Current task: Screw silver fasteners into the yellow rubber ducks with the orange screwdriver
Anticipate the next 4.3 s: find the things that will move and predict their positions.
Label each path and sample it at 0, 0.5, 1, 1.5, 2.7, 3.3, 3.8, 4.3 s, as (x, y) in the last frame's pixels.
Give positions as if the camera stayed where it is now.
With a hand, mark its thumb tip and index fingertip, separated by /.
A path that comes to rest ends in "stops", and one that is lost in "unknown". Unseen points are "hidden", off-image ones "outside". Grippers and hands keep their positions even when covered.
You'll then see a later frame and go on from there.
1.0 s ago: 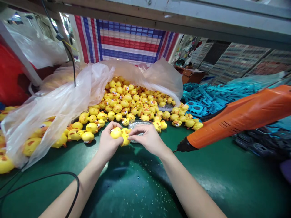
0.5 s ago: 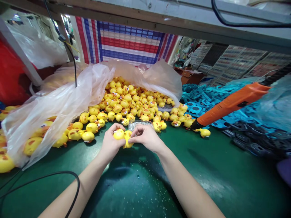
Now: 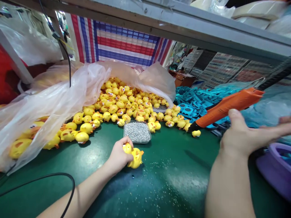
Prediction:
orange electric screwdriver: (226, 108) (202, 117) (210, 127) (203, 144) (211, 164) (197, 132) (219, 125) (225, 119)
yellow rubber duck: (134, 156) (138, 162) (138, 161) (138, 169) (132, 163) (132, 178) (103, 215) hidden
left hand: (130, 160)/(131, 149) (135, 166)/(135, 155) (135, 165)/(135, 153) (137, 169)/(135, 157) (129, 164)/(131, 153) (128, 178)/(130, 162) outside/(103, 209) unknown
right hand: (213, 107)/(216, 99) (173, 129)/(169, 116) (163, 132)/(171, 119) (147, 142)/(159, 135) (151, 153)/(162, 147) (181, 151)/(167, 132) (205, 150)/(180, 124) (138, 131)/(137, 127)

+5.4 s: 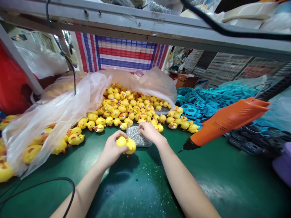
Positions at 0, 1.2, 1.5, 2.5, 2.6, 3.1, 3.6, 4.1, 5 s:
orange electric screwdriver: (227, 121) (227, 121) (227, 121) (227, 121) (227, 121) (227, 121) (227, 121) (177, 114) (176, 133)
yellow rubber duck: (127, 144) (129, 151) (131, 151) (123, 141) (123, 141) (122, 141) (132, 152) (136, 157) (136, 163)
left hand: (130, 147)/(127, 139) (125, 157)/(133, 144) (126, 157)/(133, 137) (123, 147)/(122, 137) (122, 147)/(122, 137) (124, 147)/(122, 140) (133, 156)/(129, 149) (136, 164)/(133, 154) (135, 165)/(134, 157)
right hand: (138, 130)/(138, 131) (131, 149)/(130, 150) (131, 148)/(132, 148) (129, 135)/(130, 138) (130, 135)/(131, 137) (124, 141)/(129, 141) unknown

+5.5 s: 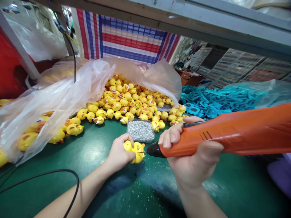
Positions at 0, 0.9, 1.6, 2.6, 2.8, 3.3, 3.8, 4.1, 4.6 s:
orange electric screwdriver: (227, 134) (217, 138) (240, 176) (250, 116) stops
yellow rubber duck: (135, 151) (138, 161) (136, 169) hidden hidden hidden hidden hidden hidden
yellow rubber duck: (99, 121) (99, 121) (99, 121) (99, 121) (99, 121) (103, 118) (126, 135) (127, 136) (125, 133)
left hand: (132, 155)/(131, 148) (135, 161)/(134, 153) (133, 168)/(135, 159) outside (107, 138)/(105, 133) (108, 121)/(106, 116) (128, 141)/(127, 131) (128, 141)/(126, 132) (126, 138)/(123, 128)
right hand: (221, 139)/(189, 121) (189, 147)/(177, 131) (197, 181)/(173, 155) (155, 122)/(152, 119) (134, 130)/(134, 129) (139, 123)/(138, 125) (128, 129)/(127, 130) (127, 133)/(126, 134) (130, 131)/(131, 131)

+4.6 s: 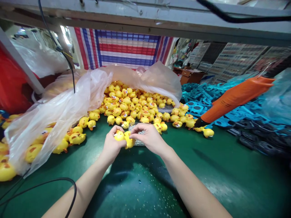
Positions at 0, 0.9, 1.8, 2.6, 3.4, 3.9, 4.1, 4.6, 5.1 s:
orange electric screwdriver: (233, 101) (233, 101) (233, 101) (197, 115) (195, 130) (215, 120) (201, 126) (209, 143) (219, 111)
yellow rubber duck: (125, 139) (123, 137) (137, 153) (141, 156) (144, 168) (133, 154) (133, 155) (130, 156) outside
left hand: (126, 143)/(122, 134) (125, 141)/(120, 132) (136, 157)/(133, 146) (140, 161)/(137, 150) (142, 169)/(142, 155) (132, 155)/(131, 145) (131, 156)/(130, 145) (130, 158)/(129, 147) outside
right hand: (129, 136)/(130, 136) (123, 137)/(129, 138) (212, 112)/(211, 104) (160, 127)/(161, 116) (142, 136)/(150, 131) (167, 128)/(169, 119) (153, 132)/(157, 126) (145, 144)/(151, 140) (193, 115)/(227, 108)

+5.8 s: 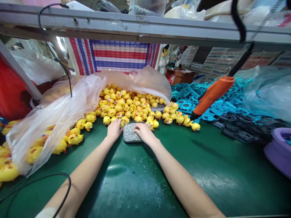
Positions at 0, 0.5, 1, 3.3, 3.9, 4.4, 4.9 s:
orange electric screwdriver: (212, 96) (212, 96) (212, 96) (212, 96) (180, 105) (170, 119) (196, 109)
yellow rubber duck: (121, 124) (121, 131) (124, 137) (129, 143) (131, 145) (132, 150) (130, 147)
left hand: (122, 128)/(123, 122) (120, 136)/(119, 129) (124, 141)/(125, 138) (130, 149)/(128, 140) (133, 152)/(131, 143) (134, 155)/(134, 146) (131, 153)/(130, 144)
right hand: (132, 129)/(133, 127) (130, 127)/(129, 131) (126, 138)/(128, 144) (202, 99)/(239, 84) (141, 116)/(146, 107) (129, 128)/(136, 122) (146, 117)/(152, 111)

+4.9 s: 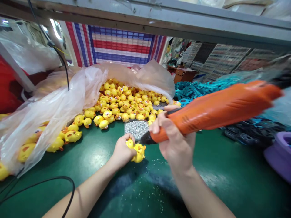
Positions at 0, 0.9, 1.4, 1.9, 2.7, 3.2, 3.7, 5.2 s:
orange electric screwdriver: (214, 111) (189, 133) (186, 119) (213, 109) stops
yellow rubber duck: (136, 151) (133, 151) (124, 165) hidden hidden hidden hidden hidden
yellow rubber duck: (104, 124) (104, 124) (104, 124) (104, 124) (115, 128) (122, 138) (122, 140) (120, 134)
left hand: (134, 154)/(133, 144) (132, 154)/(131, 143) (117, 170)/(120, 156) (98, 160)/(103, 152) (117, 129)/(112, 122) (126, 137)/(121, 131) (125, 140)/(121, 133) (122, 138)/(118, 132)
right hand: (159, 119)/(165, 112) (146, 137)/(153, 133) (175, 138)/(164, 121) (143, 126)/(139, 123) (134, 126)/(132, 127) (118, 134)/(118, 127) (117, 133)/(118, 130) (127, 136)/(129, 139)

